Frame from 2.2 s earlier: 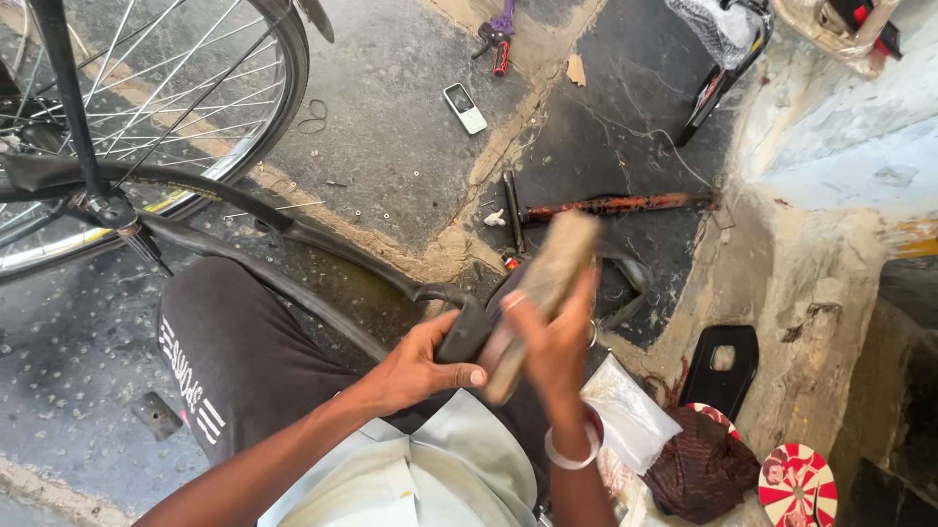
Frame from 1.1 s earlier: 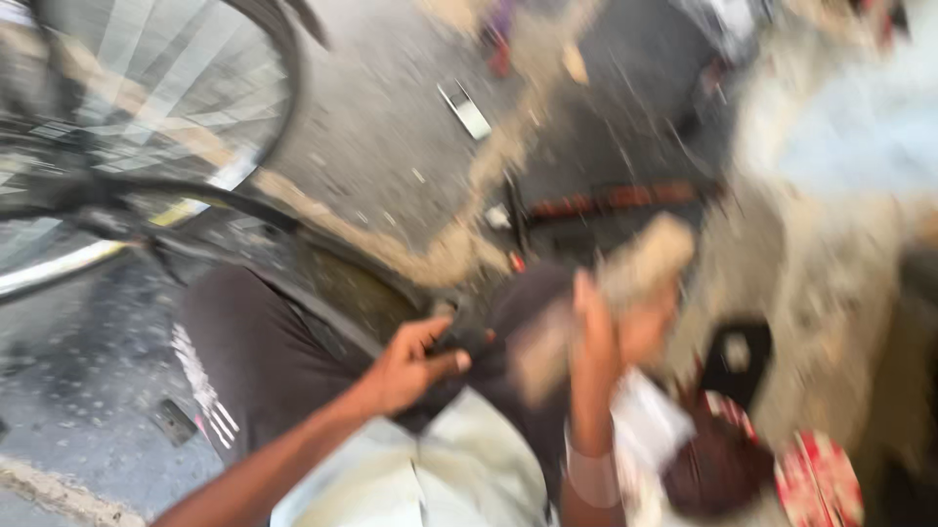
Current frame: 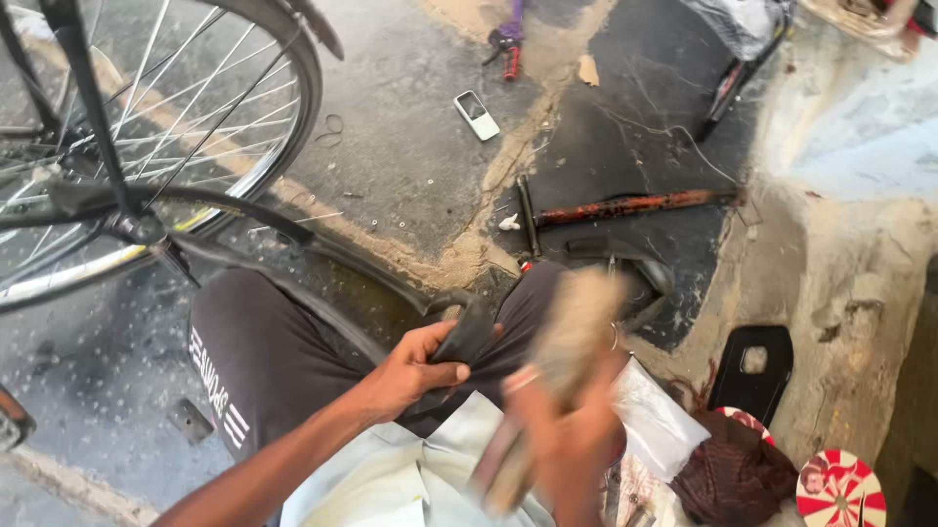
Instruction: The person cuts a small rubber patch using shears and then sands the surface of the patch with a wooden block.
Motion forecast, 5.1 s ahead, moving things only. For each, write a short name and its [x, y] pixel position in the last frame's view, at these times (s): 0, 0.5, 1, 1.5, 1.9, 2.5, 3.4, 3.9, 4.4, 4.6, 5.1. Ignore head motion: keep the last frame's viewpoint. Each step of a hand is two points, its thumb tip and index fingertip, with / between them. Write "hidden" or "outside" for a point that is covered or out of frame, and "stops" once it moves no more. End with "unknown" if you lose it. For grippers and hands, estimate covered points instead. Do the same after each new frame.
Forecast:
wooden sanding block: [554, 381] [563, 280] [503, 372] [517, 298] [518, 288] [511, 283] [482, 269] [480, 274] [504, 249] [497, 370] [571, 304]
black bicycle inner tube: [466, 337] [445, 350] [458, 355] [445, 350] [443, 352] [433, 346] [432, 363] [430, 363] [438, 342] [455, 352] [466, 349]
left hand: [457, 381]/[479, 339] [447, 383]/[464, 349] [451, 389]/[471, 343] [436, 401]/[455, 357] [425, 416]/[442, 358] [413, 410]/[436, 351] [409, 415]/[434, 383] [425, 406]/[443, 373] [452, 377]/[451, 372] [463, 368]/[472, 360] [478, 378]/[488, 370]
right hand: [527, 326]/[564, 286] [532, 289]/[574, 264] [499, 325]/[542, 280] [516, 288]/[497, 281] [520, 266]/[478, 250] [509, 263]/[477, 245] [490, 240]/[471, 242] [481, 251]/[474, 246] [501, 271]/[554, 216] [500, 261]/[551, 211] [537, 261]/[605, 231]

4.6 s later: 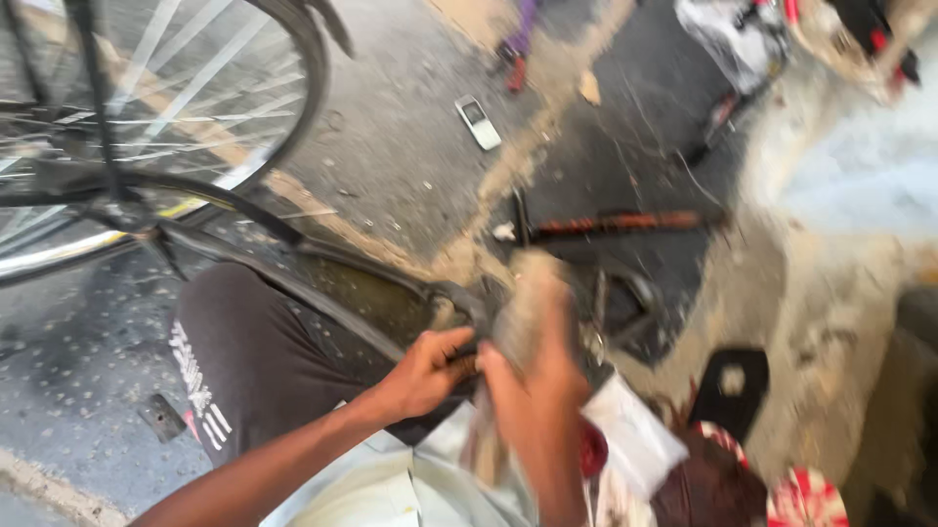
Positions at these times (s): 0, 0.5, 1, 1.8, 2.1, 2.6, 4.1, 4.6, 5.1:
wooden sanding block: [513, 359] [591, 298] [528, 301] [579, 366] [587, 353] [554, 339] [583, 315] [512, 349] [571, 317]
black bicycle inner tube: [469, 340] [480, 337] [463, 334] [490, 336] [491, 339] [484, 335] [485, 342] [474, 345] [476, 343]
left hand: [477, 355]/[486, 349] [490, 366]/[500, 359] [480, 369]/[498, 357] [484, 361]/[497, 345] [484, 361]/[490, 349] [485, 364]/[498, 348] [483, 370]/[492, 364] [482, 380]/[496, 372] [473, 375]/[485, 361]
right hand: [524, 252]/[577, 206] [560, 254]/[630, 228] [528, 298]/[594, 254] [558, 329]/[631, 290] [557, 277]/[623, 249] [544, 324]/[596, 283] [561, 300]/[572, 281] [522, 331]/[532, 310] [547, 300]/[560, 275]

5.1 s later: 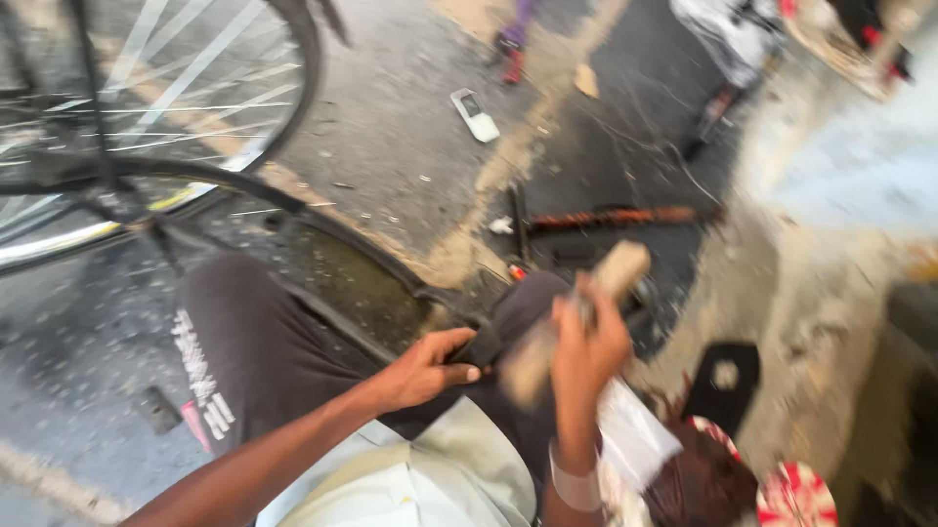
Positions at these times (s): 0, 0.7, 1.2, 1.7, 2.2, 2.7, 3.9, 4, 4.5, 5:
wooden sanding block: [575, 322] [575, 360] [497, 311] [568, 336] [497, 360] [552, 281] [489, 344] [570, 295] [510, 397] [560, 284]
black bicycle inner tube: [479, 346] [482, 347] [457, 336] [466, 351] [463, 362] [457, 349] [445, 372] [466, 355] [463, 362] [462, 354]
left hand: [476, 377]/[487, 363] [471, 379]/[489, 356] [460, 388]/[486, 358] [458, 379]/[472, 344] [459, 391]/[479, 357] [452, 394]/[470, 346] [463, 387]/[470, 383] [459, 389]/[471, 380] [453, 398]/[473, 370] [446, 397]/[475, 369]
right hand: [551, 304]/[564, 281] [547, 321]/[563, 291] [511, 313]/[516, 296] [533, 309]/[547, 277] [507, 321]/[514, 292] [531, 291]/[539, 266] [498, 344]/[504, 324] [534, 313]/[541, 301] [509, 340]/[516, 312] [531, 303]/[542, 289]

